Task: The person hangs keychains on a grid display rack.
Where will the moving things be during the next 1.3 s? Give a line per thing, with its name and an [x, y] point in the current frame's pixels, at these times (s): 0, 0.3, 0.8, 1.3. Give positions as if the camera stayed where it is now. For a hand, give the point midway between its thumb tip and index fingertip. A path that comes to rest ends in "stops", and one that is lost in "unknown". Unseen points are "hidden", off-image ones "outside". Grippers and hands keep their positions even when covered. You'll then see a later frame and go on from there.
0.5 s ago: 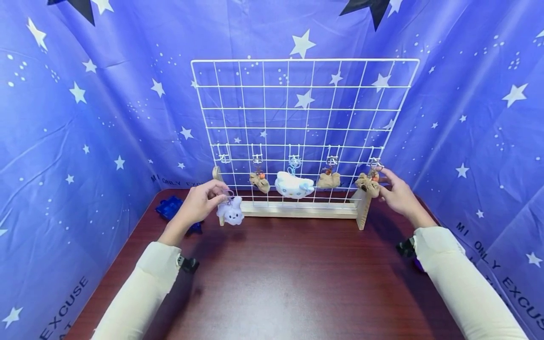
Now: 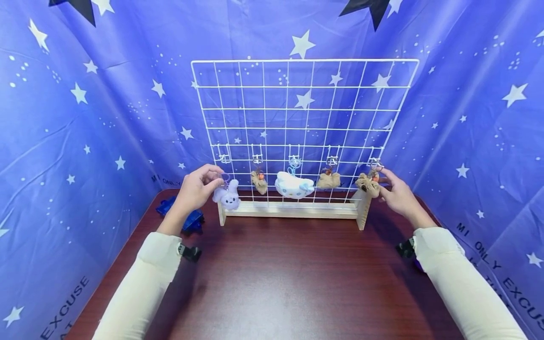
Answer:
purple plush bunny keychain: [227, 196] [225, 185] stops
left hand: [225, 176] [221, 167] [223, 163] [222, 161]

